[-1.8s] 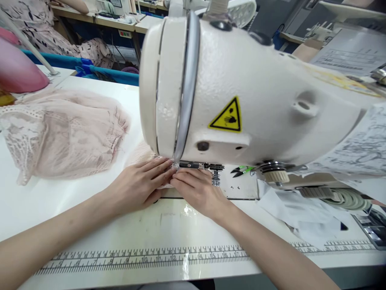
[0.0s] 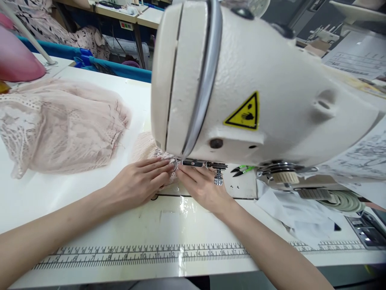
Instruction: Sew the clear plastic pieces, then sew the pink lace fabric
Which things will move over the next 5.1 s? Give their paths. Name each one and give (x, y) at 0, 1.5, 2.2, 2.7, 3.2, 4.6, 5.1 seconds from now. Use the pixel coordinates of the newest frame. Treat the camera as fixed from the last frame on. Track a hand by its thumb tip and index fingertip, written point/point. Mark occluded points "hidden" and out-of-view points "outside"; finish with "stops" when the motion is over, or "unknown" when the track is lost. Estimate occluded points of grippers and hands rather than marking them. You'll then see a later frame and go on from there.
pink lace fabric piece: (151, 151) (149, 148) (147, 147) (145, 146) (142, 145) (140, 144) (139, 143)
left hand: (166, 180)/(171, 177) (162, 180)/(178, 172) (167, 179)/(178, 168) (166, 180)/(178, 167) (166, 176)/(180, 169) (166, 177)/(173, 167) (168, 177)/(175, 166)
right hand: (190, 174)/(176, 174) (177, 179)/(170, 182) (184, 175)/(173, 180) (185, 174)/(179, 173) (185, 171)/(178, 168) (177, 178)/(176, 166) (178, 178)/(177, 166)

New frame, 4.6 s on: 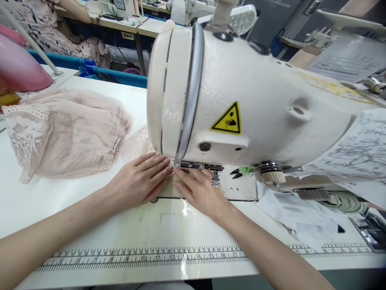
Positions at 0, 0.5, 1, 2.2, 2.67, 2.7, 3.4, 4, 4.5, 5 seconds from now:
pink lace fabric piece: (140, 148) (140, 148) (143, 145) (156, 190) stops
green thread snips: (242, 172) (242, 172) (242, 172) (238, 177) (210, 217) (204, 227) (180, 267) (184, 282) (175, 250) (169, 240)
left hand: (166, 180)/(173, 170) (168, 180)/(174, 169) (168, 178)/(173, 165) (127, 258)/(137, 259) (137, 240)/(137, 229) (141, 237)/(140, 225) (135, 261)/(144, 252) (149, 284)/(158, 287) outside (149, 289)/outside
right hand: (177, 180)/(176, 169) (178, 181)/(177, 169) (177, 179)/(178, 166) (251, 182)/(235, 171) (208, 209)/(202, 193) (198, 216)/(195, 198) (172, 243)/(169, 249) (174, 272)/(168, 241) (184, 241)/(181, 233) (186, 236)/(176, 229)

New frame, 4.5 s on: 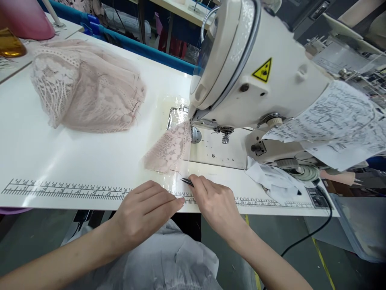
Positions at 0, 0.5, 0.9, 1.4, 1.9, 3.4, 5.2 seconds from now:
pink lace fabric piece: (171, 150) (171, 150) (171, 150) (171, 150) (171, 150) (175, 142) (167, 108)
pink lace fabric piece: (55, 82) (55, 82) (55, 82) (55, 82) (55, 82) (55, 82) (143, 135)
green thread snips: (193, 185) (187, 180) (215, 166) (225, 164) (234, 161) stops
left hand: (175, 205)/(185, 204) (176, 204)/(184, 203) (170, 209)/(182, 208) (169, 219)/(181, 218) (161, 213)/(171, 214) (174, 174)/(175, 162) (116, 124)/(120, 125)
right hand: (195, 185)/(193, 180) (197, 182)/(188, 179) (211, 165)/(210, 153) (218, 164)/(216, 153) (169, 206)/(164, 189) unknown

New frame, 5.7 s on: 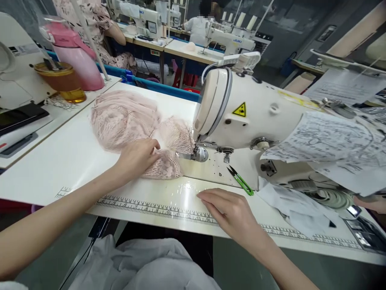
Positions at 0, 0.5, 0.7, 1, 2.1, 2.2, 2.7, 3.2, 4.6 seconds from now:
pink lace fabric piece: (160, 165) (176, 172) (183, 180) (183, 243) (176, 165) (176, 164) (176, 166) (175, 165) (183, 155)
left hand: (161, 153)/(158, 150) (166, 165)/(171, 164) (174, 183)/(188, 184) unknown
right hand: (209, 199)/(197, 197) (194, 183)/(191, 164) (185, 186)/(179, 173) (198, 241)/(196, 242) (210, 165)/(199, 160) (209, 165)/(199, 160) (209, 163)/(199, 159) (209, 164)/(199, 159) (197, 168)/(194, 169)

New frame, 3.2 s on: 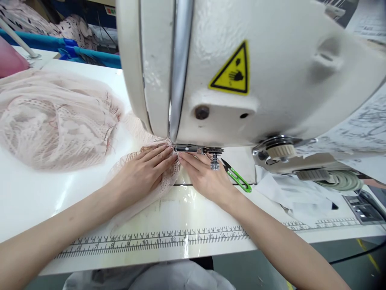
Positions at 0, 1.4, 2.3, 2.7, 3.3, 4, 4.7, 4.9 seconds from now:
pink lace fabric piece: (148, 172) (153, 162) (154, 161) (153, 158) (153, 158) (155, 159) (154, 158) (152, 156)
left hand: (165, 169)/(176, 155) (141, 191)/(142, 177) (161, 174)/(178, 161) (156, 173)/(175, 161) (151, 170)/(173, 156) (164, 174)/(173, 155) (161, 172)/(177, 162) (157, 174)/(173, 161)
right hand: (193, 166)/(180, 159) (176, 175)/(173, 177) (181, 173)/(173, 176) (176, 172)/(172, 178) (177, 169)/(170, 173) (184, 165)/(175, 166) (185, 163)/(178, 161) (184, 163)/(174, 163)

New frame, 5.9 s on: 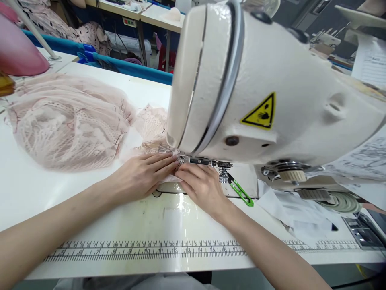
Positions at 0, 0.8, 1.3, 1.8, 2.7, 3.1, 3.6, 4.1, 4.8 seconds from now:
pink lace fabric piece: (159, 156) (159, 157) (160, 160) (160, 161) (162, 160) (161, 159) (164, 165) stops
left hand: (164, 176)/(180, 166) (163, 176)/(180, 167) (170, 179)/(182, 166) (171, 179)/(182, 165) (168, 176)/(184, 171) (166, 172)/(177, 168) (163, 177)/(162, 184) (163, 184)/(159, 193) (168, 189)/(169, 190)
right hand: (182, 175)/(176, 176) (182, 176)/(176, 179) (186, 178)/(179, 178) (189, 173)/(184, 171) (190, 172)/(184, 169) (188, 173)/(178, 174) (181, 188)/(172, 189) (177, 193)/(176, 192) (178, 193)/(176, 194)

